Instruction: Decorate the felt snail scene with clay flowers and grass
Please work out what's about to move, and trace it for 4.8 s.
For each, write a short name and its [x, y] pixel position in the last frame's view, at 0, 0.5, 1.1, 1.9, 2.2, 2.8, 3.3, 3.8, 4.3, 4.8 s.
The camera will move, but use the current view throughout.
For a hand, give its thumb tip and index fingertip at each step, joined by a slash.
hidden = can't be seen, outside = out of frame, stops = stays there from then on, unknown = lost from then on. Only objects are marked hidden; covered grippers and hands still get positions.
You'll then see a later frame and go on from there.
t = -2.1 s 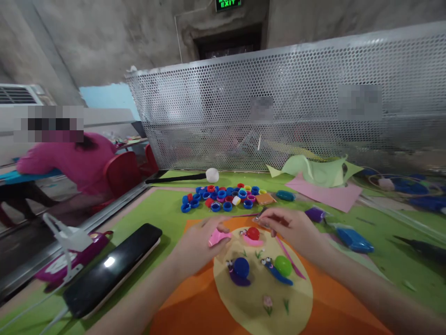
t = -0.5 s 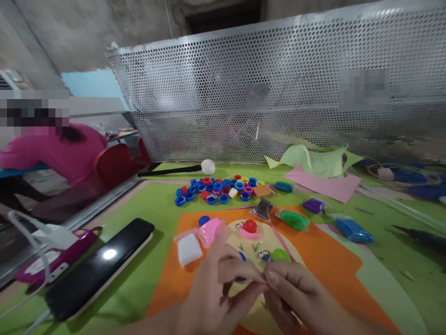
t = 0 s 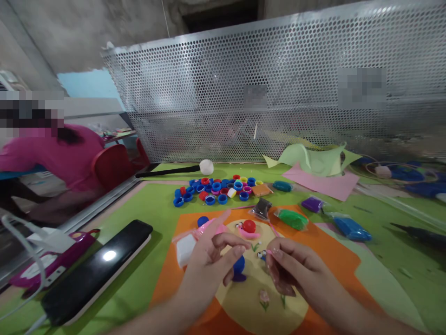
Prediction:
small piece of pale pink clay: [268, 251] [257, 258] [260, 265] [269, 252] [273, 253] [290, 220] [262, 263] [259, 261] [256, 263] [290, 207]
tiny pale pink clay petal: hidden hidden hidden [244, 249] [241, 251] [243, 252] hidden hidden hidden [236, 231]
left hand: [246, 244]/[238, 220] [252, 255]/[234, 218] [252, 271]/[258, 244] [244, 245]/[231, 217] [243, 249]/[234, 220] [244, 251]/[233, 218] [261, 265]/[255, 232] [258, 264]/[262, 259] [254, 263]/[257, 224] [233, 226]/[216, 201]
right hand: [268, 245]/[272, 269] [260, 260]/[262, 283] [260, 261]/[261, 288] [269, 254]/[260, 256] [272, 250]/[272, 266] [286, 220]/[292, 237] [256, 257]/[268, 282] [253, 251]/[263, 276] [250, 260]/[259, 281] [288, 205]/[288, 220]

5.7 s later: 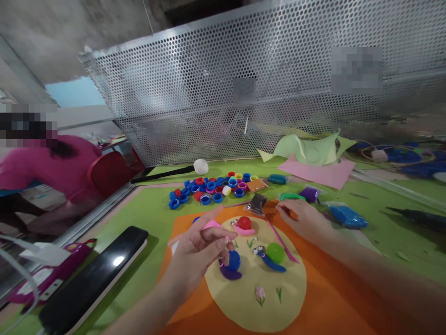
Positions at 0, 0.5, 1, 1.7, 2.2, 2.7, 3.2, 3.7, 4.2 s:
tiny pale pink clay petal: [229, 240] [229, 244] [231, 247] [258, 227] [257, 231] [257, 232] hidden hidden hidden
left hand: [228, 234]/[219, 203] [230, 243]/[226, 214] [230, 251]/[230, 245] [255, 224]/[260, 229] [254, 227]/[255, 228] [253, 230]/[260, 229] [254, 232]/[261, 232] [255, 223]/[270, 219] [255, 222]/[268, 221]

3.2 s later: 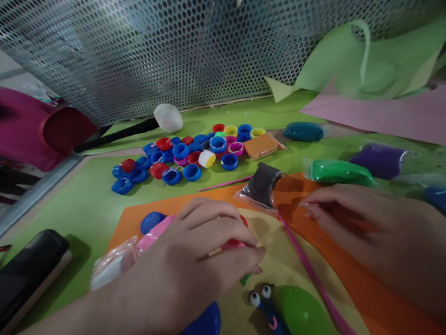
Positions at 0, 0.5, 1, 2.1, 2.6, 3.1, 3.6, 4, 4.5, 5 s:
small piece of pale pink clay: [304, 204] [304, 203] [304, 204] [304, 203] [304, 203] [315, 251] hidden hidden hidden hidden
left hand: [250, 261]/[265, 259] [253, 266]/[295, 249] [254, 267]/[288, 248] [254, 290]/[305, 260] [240, 273]/[295, 257] [220, 257]/[280, 244] unknown
right hand: [323, 207]/[311, 212] [323, 206]/[311, 211] [320, 205]/[309, 208] [317, 205]/[308, 207] [315, 208]/[307, 207] [327, 198]/[301, 191] unknown

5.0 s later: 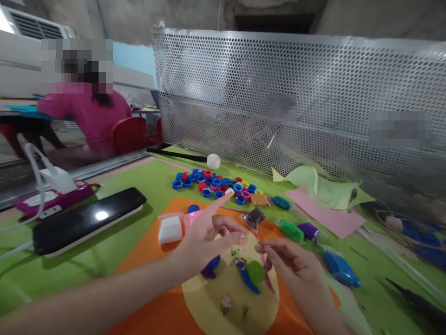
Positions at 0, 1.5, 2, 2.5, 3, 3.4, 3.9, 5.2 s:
left hand: [241, 232]/[228, 194] [243, 255]/[253, 225] [241, 255]/[253, 225] [243, 236]/[250, 222] [243, 246]/[255, 221] [242, 242]/[258, 219] [238, 242]/[257, 223] [235, 241]/[254, 235]
right hand: [266, 248]/[261, 250] [266, 246]/[266, 249] [266, 246]/[264, 253] [266, 242]/[263, 252] [267, 241]/[264, 248] [270, 240]/[267, 250] [270, 246]/[270, 250] [268, 248]/[267, 250]

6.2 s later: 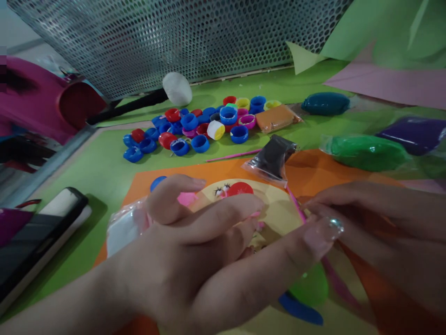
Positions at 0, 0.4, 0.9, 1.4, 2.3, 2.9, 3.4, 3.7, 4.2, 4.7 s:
right hand: [317, 217]/[308, 220] [314, 213]/[312, 216] [311, 209]/[306, 216] [307, 206]/[298, 216] unknown

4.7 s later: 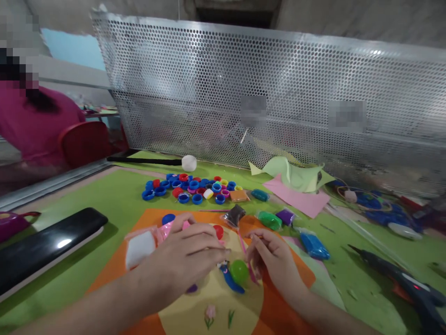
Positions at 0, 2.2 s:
left hand: [214, 258]/[231, 257] [218, 251]/[243, 234]
right hand: [251, 233]/[248, 241] [246, 239]/[252, 260]

